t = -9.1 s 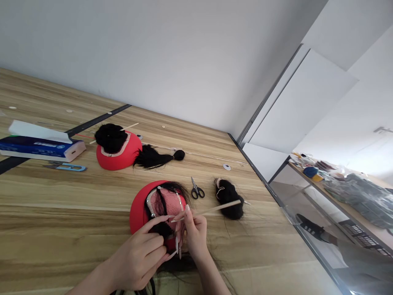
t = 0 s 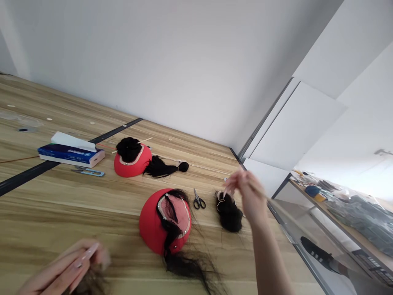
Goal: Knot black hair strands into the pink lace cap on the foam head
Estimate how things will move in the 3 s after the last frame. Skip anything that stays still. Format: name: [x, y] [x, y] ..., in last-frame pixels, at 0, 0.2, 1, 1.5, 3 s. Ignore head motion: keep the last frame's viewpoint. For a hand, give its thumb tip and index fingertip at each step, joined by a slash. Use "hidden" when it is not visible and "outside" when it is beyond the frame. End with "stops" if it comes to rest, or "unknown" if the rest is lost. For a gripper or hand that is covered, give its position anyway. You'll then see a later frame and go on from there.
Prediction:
wooden-handled ventilating needle: [255, 189] [195, 265] [223, 266] [238, 268] [215, 275]
thin lock of black hair: hidden [144, 256] [149, 242] [133, 265] [141, 245]
right hand: [236, 174]/[228, 180] [162, 251]/[164, 225] [202, 245]/[203, 250] [212, 245]/[212, 245] [197, 248]/[196, 249]

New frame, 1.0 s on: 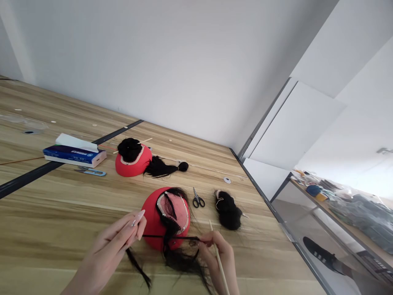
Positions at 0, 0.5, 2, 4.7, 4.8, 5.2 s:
wooden-handled ventilating needle: [219, 260] [234, 262] [212, 269] [224, 272] [223, 271] [228, 272]
thin lock of black hair: [147, 236] [131, 256] [139, 239] [137, 249] [138, 247] [152, 243]
left hand: [139, 225]/[136, 237] [129, 227]/[129, 236] [121, 217]/[115, 247] unknown
right hand: [199, 240]/[201, 246] [208, 240]/[209, 240] [194, 243]/[193, 244] [200, 249]/[199, 247] [204, 250]/[202, 250] [211, 249]/[211, 239]

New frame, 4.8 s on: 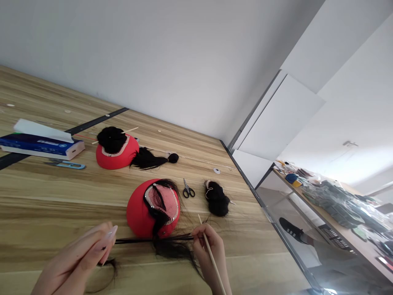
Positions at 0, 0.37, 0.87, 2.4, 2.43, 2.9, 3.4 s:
wooden-handled ventilating needle: [211, 255] [215, 256] [234, 256] [194, 259] [194, 259] [201, 258] [218, 254]
thin lock of black hair: [124, 241] [139, 236] [113, 237] [121, 231] [123, 232] [132, 233] hidden
right hand: [193, 238]/[192, 238] [200, 236]/[200, 227] [218, 224]/[212, 222] [179, 242]/[175, 244] [179, 242]/[176, 244] [190, 236]/[188, 237] [211, 230]/[215, 220]

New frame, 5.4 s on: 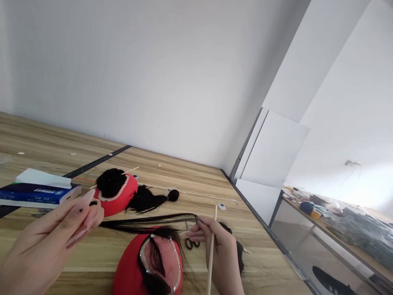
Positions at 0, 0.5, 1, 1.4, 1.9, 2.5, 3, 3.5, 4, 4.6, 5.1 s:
wooden-handled ventilating needle: [212, 250] [212, 256] [219, 258] [186, 263] [192, 262] [220, 259] [222, 259] [217, 259] [207, 255] [222, 253] [185, 260]
thin lock of black hair: [114, 225] [122, 229] [115, 218] [160, 236] [161, 233] [151, 226] [138, 222] [137, 220] [139, 220] [145, 211] [169, 217]
right hand: [202, 223]/[194, 223] [206, 219]/[202, 221] [210, 226]/[211, 224] [166, 242]/[160, 241] [175, 242]/[168, 232] [210, 221]/[207, 212] [208, 224]/[203, 222] [204, 226]/[199, 223] [206, 216]/[203, 218] [213, 215]/[209, 218] [174, 228]/[175, 212]

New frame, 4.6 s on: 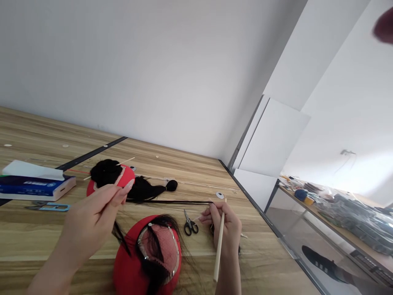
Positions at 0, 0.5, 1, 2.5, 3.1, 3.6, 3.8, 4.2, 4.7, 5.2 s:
wooden-handled ventilating needle: [220, 240] [182, 249] [176, 251] [201, 232] [210, 225] [212, 221] [215, 226] [178, 256] [175, 264] [196, 236]
thin lock of black hair: [138, 202] [165, 206] [166, 213] [159, 210] [152, 206] [145, 204] [140, 204] [166, 202] [167, 210] [154, 207]
left hand: [126, 193]/[122, 207] [160, 204]/[166, 201] [165, 208]/[173, 217] [146, 191]/[137, 216] [134, 187]/[125, 212] [125, 184]/[118, 210] [123, 183]/[116, 208] [162, 203]/[166, 206] [167, 206]/[174, 205] [141, 186]/[132, 210]
right hand: [211, 204]/[206, 207] [170, 218]/[172, 202] [168, 214]/[165, 207] [199, 204]/[198, 200] [205, 202]/[205, 202] [207, 205]/[208, 206] [213, 213]/[213, 209] [175, 216]/[176, 201] [169, 219]/[166, 207] [197, 207]/[194, 199]

